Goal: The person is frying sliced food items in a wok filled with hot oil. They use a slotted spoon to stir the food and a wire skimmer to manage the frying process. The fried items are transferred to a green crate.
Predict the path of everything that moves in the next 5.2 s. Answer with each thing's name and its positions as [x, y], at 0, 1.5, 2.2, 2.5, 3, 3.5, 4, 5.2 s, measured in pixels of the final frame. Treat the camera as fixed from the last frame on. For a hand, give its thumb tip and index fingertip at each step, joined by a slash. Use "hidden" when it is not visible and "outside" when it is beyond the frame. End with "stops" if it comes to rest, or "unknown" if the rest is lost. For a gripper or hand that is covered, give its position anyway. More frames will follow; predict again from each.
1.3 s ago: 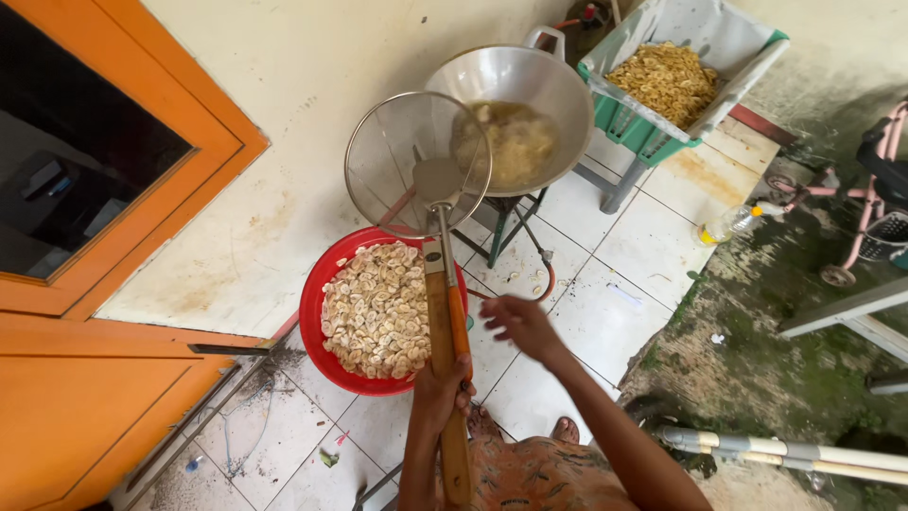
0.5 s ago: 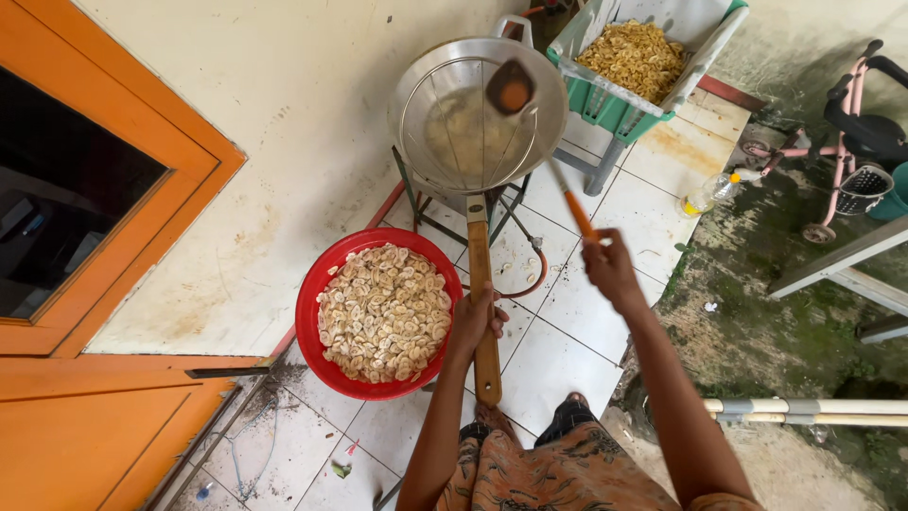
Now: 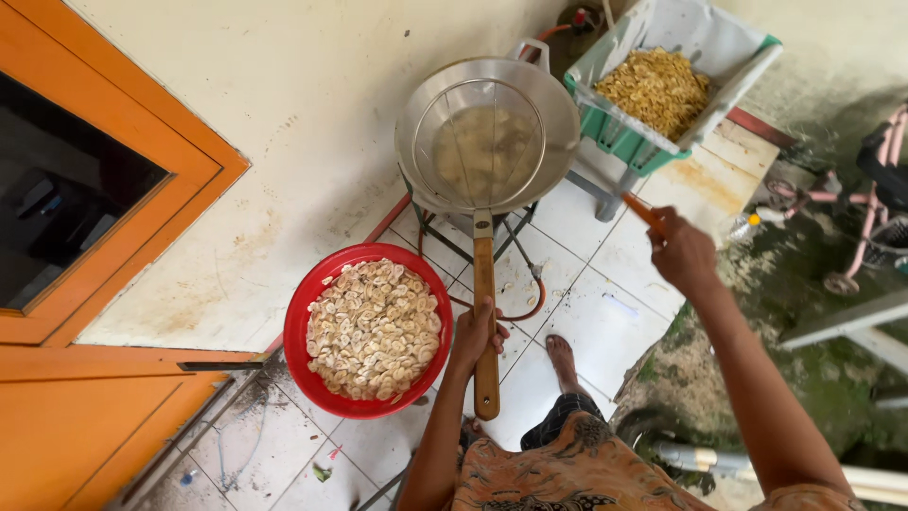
wire skimmer with wooden handle: [482, 217] [518, 176] [516, 170] [512, 171] [447, 198] [389, 298] [403, 324] [437, 323]
metal spatula with orange handle: [599, 182] [547, 166] [558, 150] [586, 175] [522, 163] [566, 123] [542, 176] [546, 177]
left hand: [488, 296]/[501, 317] [548, 239]/[560, 255] [550, 232]/[564, 247] [546, 234]/[558, 249] [496, 272]/[513, 280] [446, 349]/[466, 352] [464, 372]/[477, 379] [504, 368]/[516, 379]
right hand: [646, 238]/[654, 220] [601, 202]/[607, 204] [602, 172]/[605, 175] [635, 194]/[634, 192] [556, 184]/[561, 191] [622, 133]/[635, 139] [578, 202]/[592, 209] [582, 197]/[592, 200]

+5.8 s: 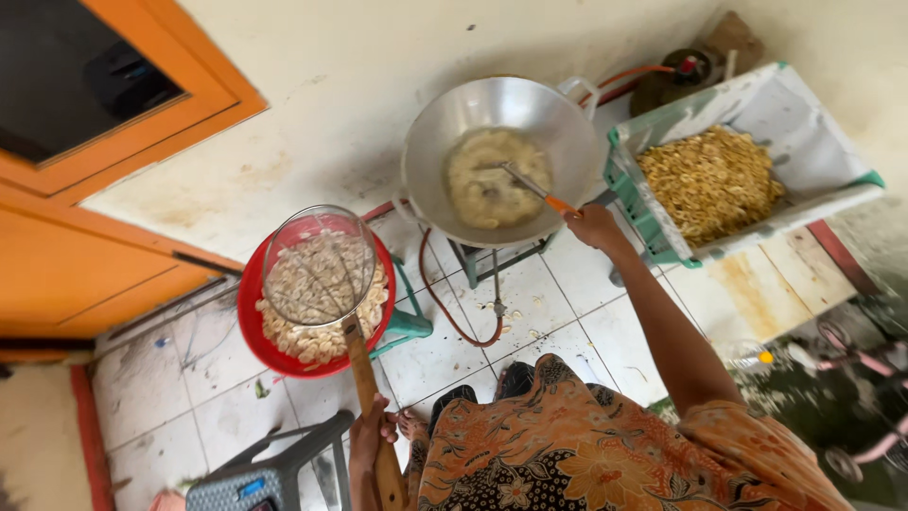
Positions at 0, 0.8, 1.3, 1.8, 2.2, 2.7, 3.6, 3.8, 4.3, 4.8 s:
metal spatula with orange handle: [532, 186] [523, 217] [538, 199] [538, 232] [516, 204] [554, 197] [518, 186] [540, 183] [555, 232] [520, 193]
right hand: [562, 211]/[581, 229] [542, 256]/[548, 266] [572, 225]/[575, 247] [562, 274]/[568, 278] [530, 231]/[538, 252] [587, 221]/[605, 240] [539, 209]/[532, 222] [567, 208]/[582, 225] [578, 266]/[588, 273] [542, 219]/[535, 230]

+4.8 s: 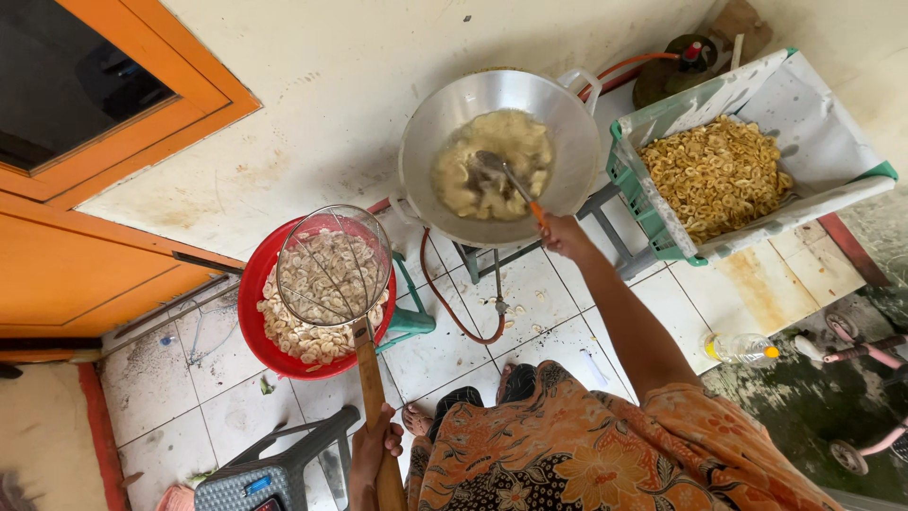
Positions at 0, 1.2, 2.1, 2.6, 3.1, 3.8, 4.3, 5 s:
wire skimmer with wooden handle: [359, 324] [412, 232] [420, 221] [420, 208] [411, 206] [432, 213] [430, 211] [438, 228]
metal spatula with orange handle: [521, 190] [554, 229] [573, 232] [583, 219] [566, 224] [571, 245] [579, 229] [600, 224]
left hand: [389, 404]/[396, 415] [441, 327]/[439, 340] [439, 317]/[438, 327] [437, 305]/[431, 311] [432, 309]/[426, 315] [447, 313]/[442, 321] [446, 315]/[444, 325] [448, 327]/[444, 333]
right hand: [544, 217]/[537, 228] [598, 271]/[581, 293] [615, 294]/[626, 285] [632, 290]/[643, 279] [624, 290]/[635, 279] [617, 298]/[602, 317] [607, 286]/[605, 293] [637, 292]/[627, 301]

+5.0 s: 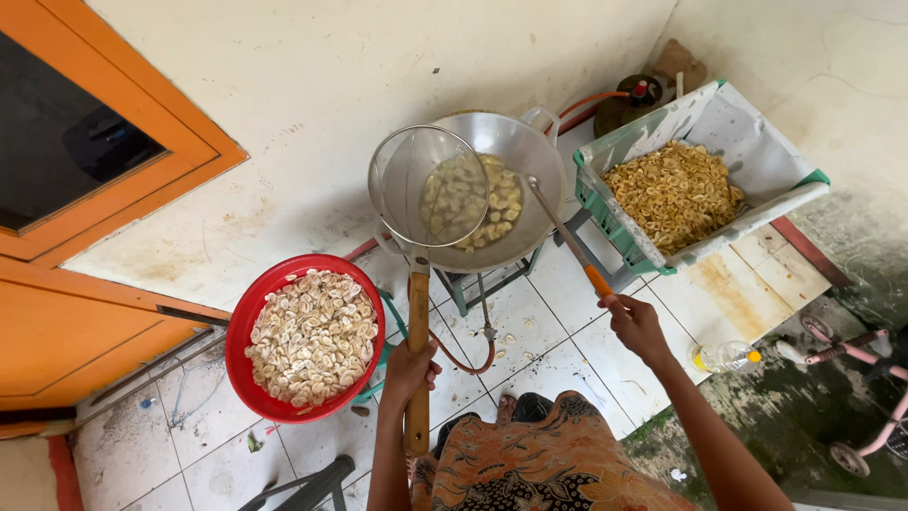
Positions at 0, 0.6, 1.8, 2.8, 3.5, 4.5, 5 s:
wire skimmer with wooden handle: [418, 251] [422, 236] [340, 342] [348, 324] [360, 315] [342, 317] [339, 322]
metal spatula with orange handle: [567, 238] [570, 244] [494, 222] [532, 267] [494, 213] [504, 241] [506, 200]
left hand: [434, 344]/[431, 351] [433, 339]/[429, 348] [383, 433]/[388, 460] [376, 390]/[381, 405] [374, 376]/[386, 394] [360, 374]/[372, 392] [360, 375]/[371, 393]
right hand: [609, 298]/[601, 307] [609, 286]/[601, 307] [512, 255]/[521, 264] [565, 303]/[572, 308] [519, 234]/[516, 250] [525, 281]/[530, 282] [533, 229]/[537, 246]

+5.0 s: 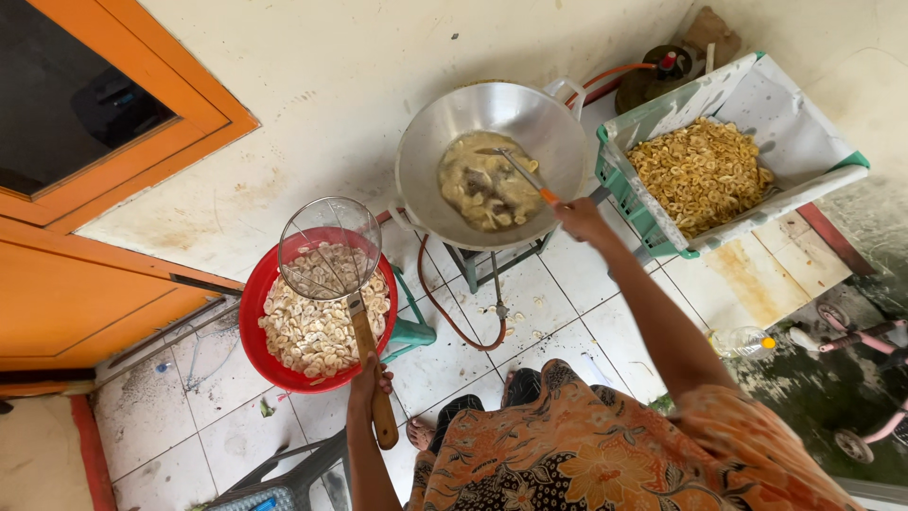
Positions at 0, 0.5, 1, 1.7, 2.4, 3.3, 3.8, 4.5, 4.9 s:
metal spatula with orange handle: [528, 176] [564, 235] [527, 202] [581, 227] [500, 198] [526, 213] [530, 182] [537, 212] [519, 185]
right hand: [555, 207]/[558, 224] [590, 268]/[600, 267] [545, 235]/[553, 240] [612, 253]/[621, 258] [526, 217]/[518, 233] [546, 258]/[556, 256] [560, 207]/[568, 228] [562, 249]/[566, 250] [542, 209]/[550, 228]

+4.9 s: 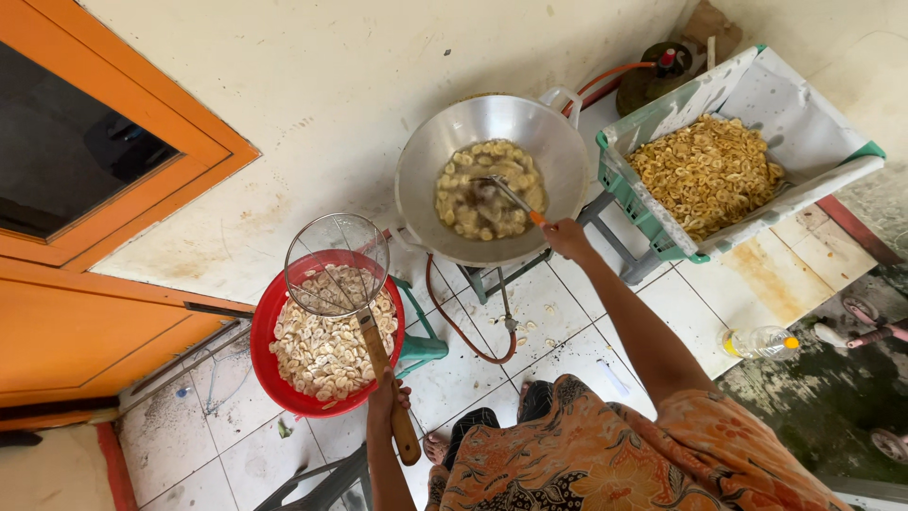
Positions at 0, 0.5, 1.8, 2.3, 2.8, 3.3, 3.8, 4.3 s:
metal spatula with orange handle: [516, 200] [571, 236] [584, 229] [542, 199] [578, 216] [523, 230] [521, 196] [555, 242]
right hand: [541, 224]/[551, 242] [603, 257]/[614, 265] [611, 254]/[626, 254] [569, 230]/[576, 242] [617, 231]/[636, 254] [554, 268]/[554, 275] [552, 223]/[549, 238] [592, 274]/[585, 277]

